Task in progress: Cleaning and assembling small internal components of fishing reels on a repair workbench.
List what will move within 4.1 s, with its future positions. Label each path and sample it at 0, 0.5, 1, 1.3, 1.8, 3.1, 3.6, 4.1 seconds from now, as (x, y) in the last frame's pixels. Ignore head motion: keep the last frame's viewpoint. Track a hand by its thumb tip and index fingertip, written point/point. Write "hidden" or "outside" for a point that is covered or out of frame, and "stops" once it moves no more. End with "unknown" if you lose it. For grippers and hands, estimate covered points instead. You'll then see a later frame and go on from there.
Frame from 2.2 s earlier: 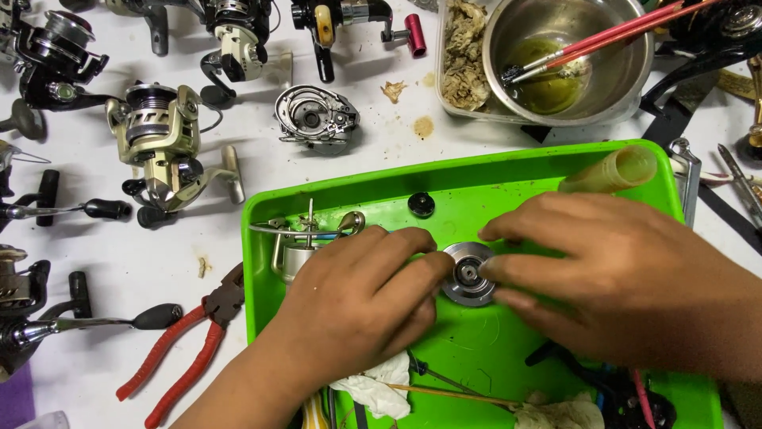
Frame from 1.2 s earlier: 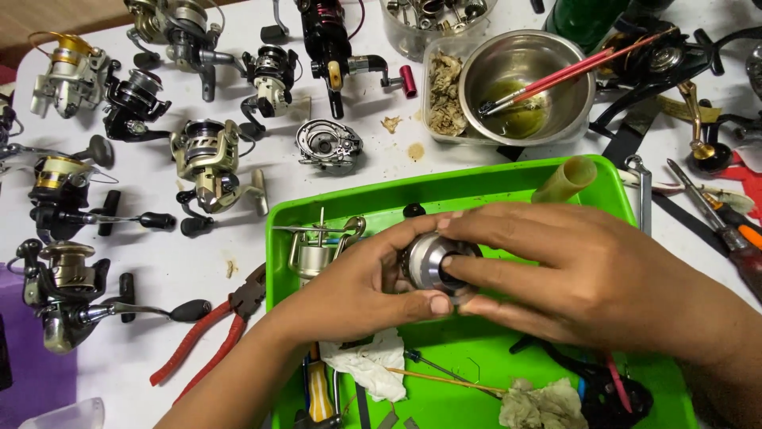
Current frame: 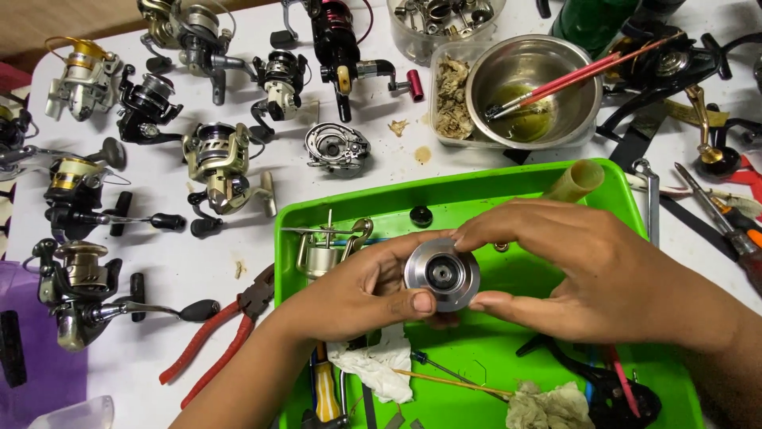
silver reel spool: (442, 275) (446, 286) (499, 256) (467, 272) stops
crumpled white tissue: (376, 363) (376, 363) (376, 363) (376, 363) (390, 383) (434, 284) (417, 234) (435, 353)
left hand: (432, 301)/(471, 248) (440, 306)/(472, 266) (429, 282)/(435, 213) (405, 294)/(415, 264) (365, 358)/(367, 367) (433, 240)/(426, 221) (459, 239)/(448, 194) (412, 322)/(426, 315)
right hand: (478, 308)/(469, 248) (477, 329)/(437, 241) (510, 291)/(478, 210) (485, 303)/(445, 234) (482, 290)/(465, 241) (446, 273)/(437, 226) (454, 273)/(442, 228) (471, 341)/(466, 309)

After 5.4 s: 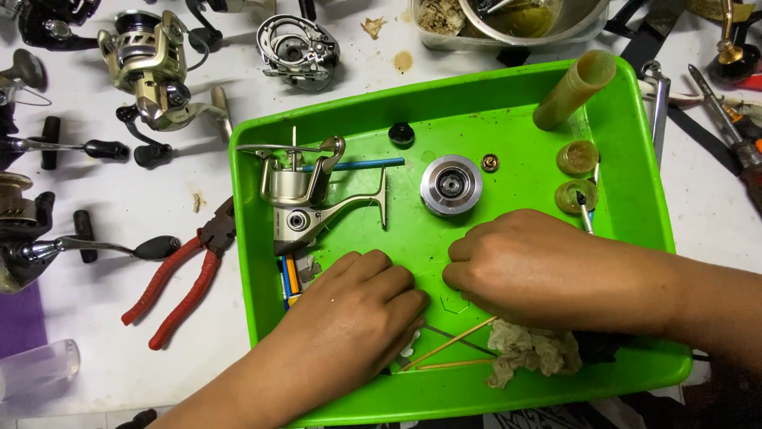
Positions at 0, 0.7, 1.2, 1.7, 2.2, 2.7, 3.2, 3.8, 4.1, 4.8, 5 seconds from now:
crumpled white tissue: (411, 343) (410, 344) (374, 336) stops
thin wire retaining clip: (454, 300) (470, 270) (486, 240) (466, 152) (452, 154) (449, 164) (453, 176) (456, 177) stops
left hand: (423, 320)/(401, 317) (432, 309)/(426, 297) (467, 270)/(465, 246) (453, 161)/(451, 179) (431, 194)/(427, 165) (442, 197)/(425, 177) (438, 194)/(432, 172) (422, 194)/(443, 181) (426, 200)/(446, 180) (427, 204)/(447, 180) (421, 208)/(445, 187)
right hand: (475, 286)/(486, 287) (466, 296)/(472, 287) (494, 228)/(502, 234) (469, 143)/(465, 133) (470, 167)/(453, 149) (459, 176)/(447, 165) (473, 185)/(445, 172) (474, 183)/(450, 179) (471, 179)/(455, 177) (469, 178)/(463, 177) (466, 182)/(455, 182)

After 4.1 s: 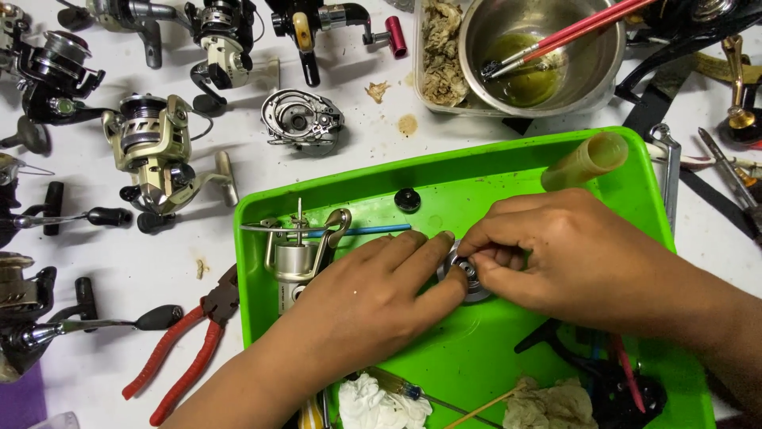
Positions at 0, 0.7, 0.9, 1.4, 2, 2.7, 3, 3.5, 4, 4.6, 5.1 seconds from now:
silver reel spool: (468, 272) (466, 271) (464, 272) (470, 273) (469, 272) (463, 265) (466, 267) (461, 254) (438, 259) (431, 244) (426, 239)
thin wire retaining clip: (466, 265) (467, 267) (468, 268) (469, 270) (468, 266) (466, 262) (470, 265) (474, 259) (453, 262) (448, 251) (468, 238)
left hand: (434, 286)/(454, 268) (435, 288)/(455, 266) (428, 291)/(453, 272) (430, 288)/(457, 268) (422, 290)/(449, 273) (419, 284)/(453, 263) (425, 289)/(463, 266) (464, 305)/(453, 196) (448, 286)/(462, 222) (453, 278)/(446, 217) (439, 267)/(441, 215)
right hand: (480, 261)/(462, 256) (477, 258)/(471, 255) (474, 263)/(463, 260) (479, 274)/(455, 257) (506, 270)/(448, 259) (484, 262)/(455, 229) (483, 263)/(458, 236) (487, 251)/(469, 230) (459, 262)/(444, 224) (465, 262)/(451, 240) (489, 237)/(443, 232)

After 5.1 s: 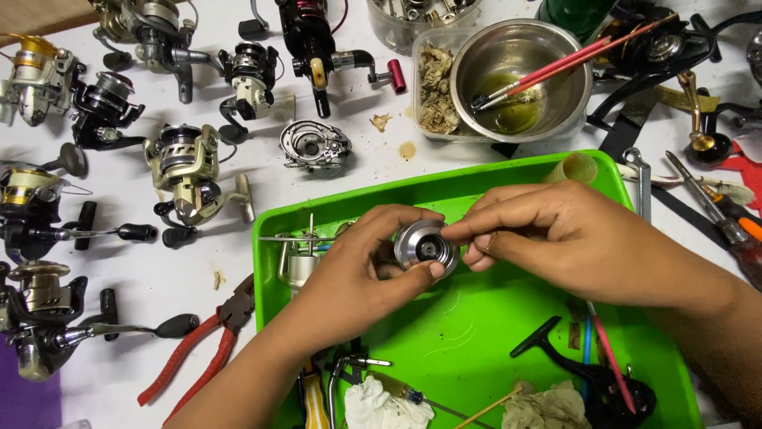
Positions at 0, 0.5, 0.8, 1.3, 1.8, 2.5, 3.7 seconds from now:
silver reel spool: (425, 248) (434, 258) (438, 261) (435, 264) (434, 265) (425, 240) (430, 237)
left hand: (437, 271)/(438, 226) (442, 282)/(448, 234) (442, 282)/(451, 235) (433, 281)/(453, 238) (433, 284)/(456, 241) (424, 261)/(438, 215) (433, 262)/(431, 203)
right hand: (479, 243)/(439, 238) (475, 247)/(456, 235) (474, 246)/(443, 217) (467, 282)/(437, 249) (461, 294)/(439, 270) (465, 290)/(424, 253) (456, 269)/(448, 237)

